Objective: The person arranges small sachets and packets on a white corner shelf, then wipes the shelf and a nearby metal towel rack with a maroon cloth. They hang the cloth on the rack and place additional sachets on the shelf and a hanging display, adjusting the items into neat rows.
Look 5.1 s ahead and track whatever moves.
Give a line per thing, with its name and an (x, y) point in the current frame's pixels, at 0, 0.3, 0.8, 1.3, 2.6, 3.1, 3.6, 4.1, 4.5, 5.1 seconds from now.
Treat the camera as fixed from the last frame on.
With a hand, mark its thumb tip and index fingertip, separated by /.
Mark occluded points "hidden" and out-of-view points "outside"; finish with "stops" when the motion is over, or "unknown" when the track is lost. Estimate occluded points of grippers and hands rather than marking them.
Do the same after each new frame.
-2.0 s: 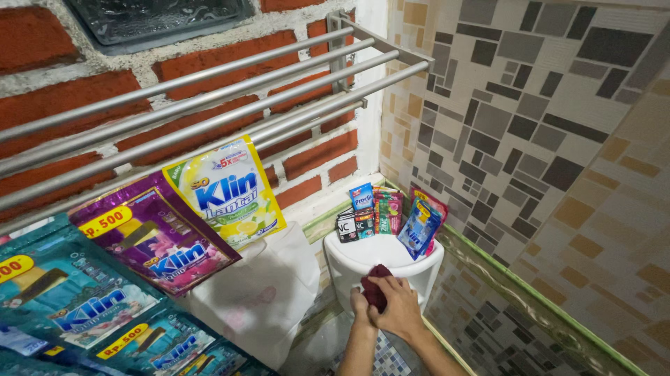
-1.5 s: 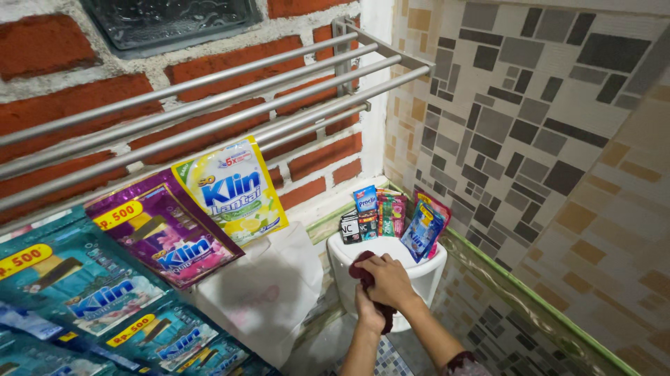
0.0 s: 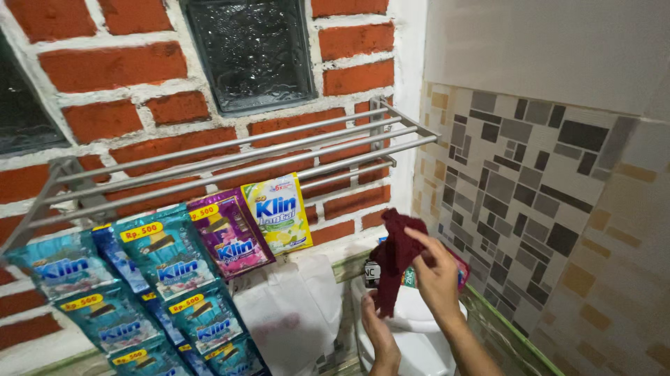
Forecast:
maroon cloth: (397, 251) (389, 224) (367, 177) (372, 174) (362, 194) (393, 162) (375, 174) (382, 172) (367, 177) (370, 153)
left hand: (366, 299)/(380, 292) (358, 300)/(370, 295) (329, 293)/(341, 289) (324, 259)/(327, 243) (334, 246)/(329, 232) (331, 244)/(348, 222) (336, 254)/(350, 230) (337, 266)/(352, 240) (329, 271)/(344, 246) (316, 270)/(335, 247)
right hand: (417, 259)/(411, 231) (401, 217)/(399, 201) (355, 191)/(349, 173) (363, 190)/(357, 175) (371, 216)/(363, 200) (400, 183)/(390, 161) (379, 196)/(363, 173) (386, 196)/(370, 170) (372, 203)/(352, 173) (388, 165)/(375, 133)

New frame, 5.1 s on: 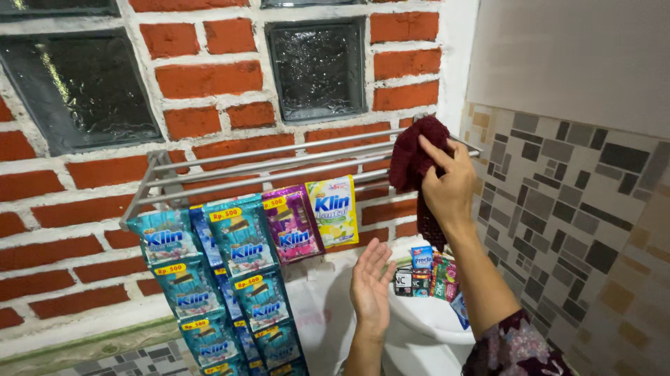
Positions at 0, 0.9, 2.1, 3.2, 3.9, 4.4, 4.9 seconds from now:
maroon cloth: (419, 155) (407, 140) (418, 137) (414, 141) stops
yellow Klin sachet pair: (333, 211) (333, 211) (333, 211) (331, 209) (361, 217) (363, 226) (373, 232)
left hand: (358, 260)/(375, 241) (383, 225)/(401, 213) (381, 222)/(400, 214) (336, 258)/(333, 241) (358, 254)/(357, 244) (361, 264)/(363, 259) (370, 276)/(370, 272)
right hand: (434, 166)/(424, 137) (404, 149)/(394, 132) (420, 137)/(412, 126) (349, 227)/(347, 224) (380, 235)/(378, 236) (370, 194)/(365, 199) (387, 201)/(386, 210)

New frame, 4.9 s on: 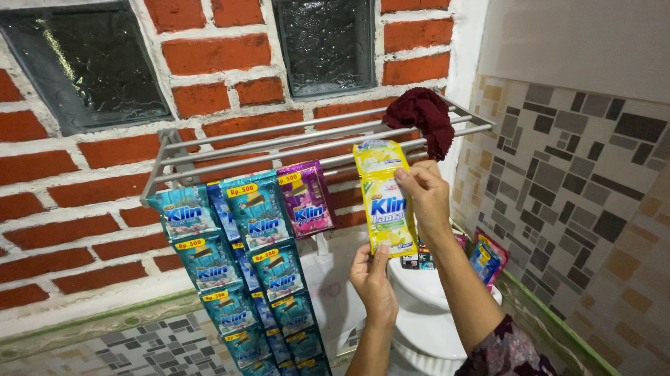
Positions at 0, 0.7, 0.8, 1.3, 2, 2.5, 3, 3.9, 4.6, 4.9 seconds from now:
yellow Klin sachet pair: (386, 204) (435, 216) (445, 234) (453, 263) (478, 292) (479, 291) (470, 291) (469, 286) (464, 294) (470, 297)
left hand: (382, 247)/(382, 243) (429, 257)/(425, 249) (437, 259)/(431, 252) (428, 250)/(428, 243) (471, 265)/(480, 272) (473, 266)/(475, 275) (468, 271)/(473, 278) (443, 248)/(442, 261) (470, 279)/(479, 280) (474, 276)/(478, 282)
right hand: (399, 173)/(398, 183) (457, 199)/(451, 199) (460, 203)/(454, 204) (463, 248)/(462, 254) (477, 272)/(475, 275) (476, 273)/(471, 279) (473, 275)/(473, 281) (478, 270)/(476, 279) (477, 269)/(473, 269) (477, 273)/(479, 282)

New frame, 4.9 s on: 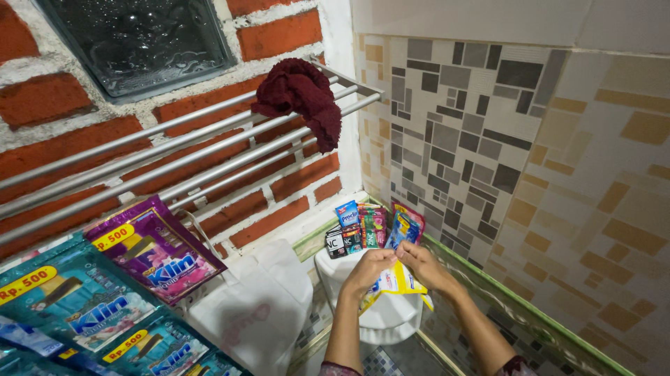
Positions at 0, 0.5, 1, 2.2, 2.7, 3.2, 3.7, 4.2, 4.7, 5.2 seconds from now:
yellow Klin sachet pair: (396, 283) (392, 280) (393, 280) (391, 275) (395, 278) (396, 302) (395, 322) (383, 325) (379, 320) (371, 307)
left hand: (396, 258)/(401, 262) (392, 258)/(399, 261) (391, 257)/(398, 261) (394, 253)/(385, 243) (397, 286)/(394, 273) (389, 317)/(396, 300) (385, 334)/(388, 311) (380, 328)/(383, 324) (373, 320)/(371, 315) (363, 309)/(361, 304)
right hand: (398, 254)/(402, 263) (395, 255)/(401, 263) (395, 257)/(401, 261) (405, 249)/(403, 246) (407, 266)/(408, 258) (410, 286)/(407, 280) (410, 306)/(408, 303) (399, 318)/(401, 311) (394, 321)/(396, 315) (386, 308)/(388, 304)

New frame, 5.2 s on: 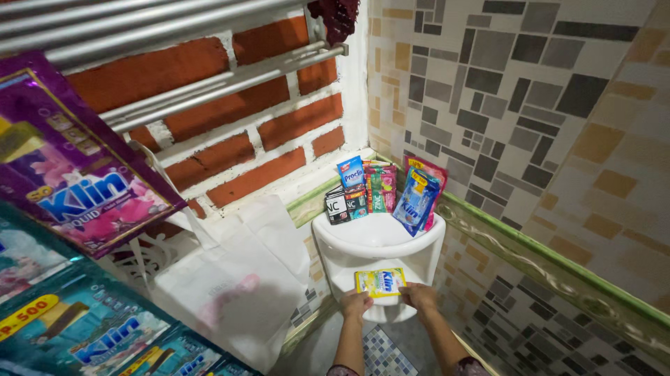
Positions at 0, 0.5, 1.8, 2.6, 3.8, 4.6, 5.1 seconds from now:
maroon cloth: (337, 16) (337, 16) (337, 16) (337, 16) (246, 17) (78, 65) outside
left hand: (370, 286)/(367, 281) (360, 277)/(359, 276) (316, 261)/(330, 265) (217, 258)/(233, 242) (220, 210)/(231, 199) (219, 226)/(225, 216) (216, 232)/(220, 222)
right hand: (396, 285)/(399, 281) (395, 281)/(399, 276) (352, 273)/(346, 272) (280, 41)/(275, 19) (228, 3)/outside (34, 28)/(5, 11) outside

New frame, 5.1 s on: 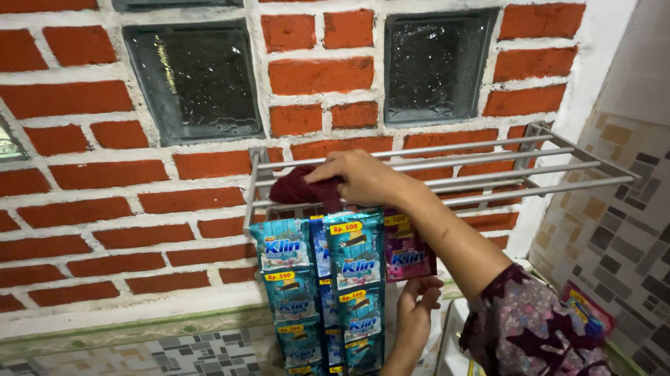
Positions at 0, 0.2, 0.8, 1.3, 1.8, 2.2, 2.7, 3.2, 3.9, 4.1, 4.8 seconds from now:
maroon cloth: (306, 187) (349, 181) (471, 174) (557, 157) (581, 184) (566, 187) (557, 127) (558, 171) stops
purple Klin sachets: (408, 249) (408, 249) (408, 249) (408, 249) (408, 249) (408, 249) (408, 249) (408, 249) (412, 243) (440, 247) (450, 250)
left hand: (437, 289)/(438, 283) (439, 291)/(441, 285) (478, 298)/(483, 294) (504, 299)/(510, 297) (528, 311)/(534, 307) (527, 317)/(536, 314) (501, 314)/(507, 311) (437, 301)/(440, 291) (412, 302)/(387, 277) (424, 299)/(410, 274) (439, 294)/(440, 290)
right hand: (340, 187)/(306, 178) (383, 179)/(350, 175) (514, 179)/(480, 168) (594, 170)/(574, 152) (598, 216)/(594, 192) (583, 218)/(581, 189) (567, 148)/(574, 109) (450, 230)/(448, 219) (430, 244)/(431, 245) (453, 243)/(458, 249) (464, 221)/(452, 224)

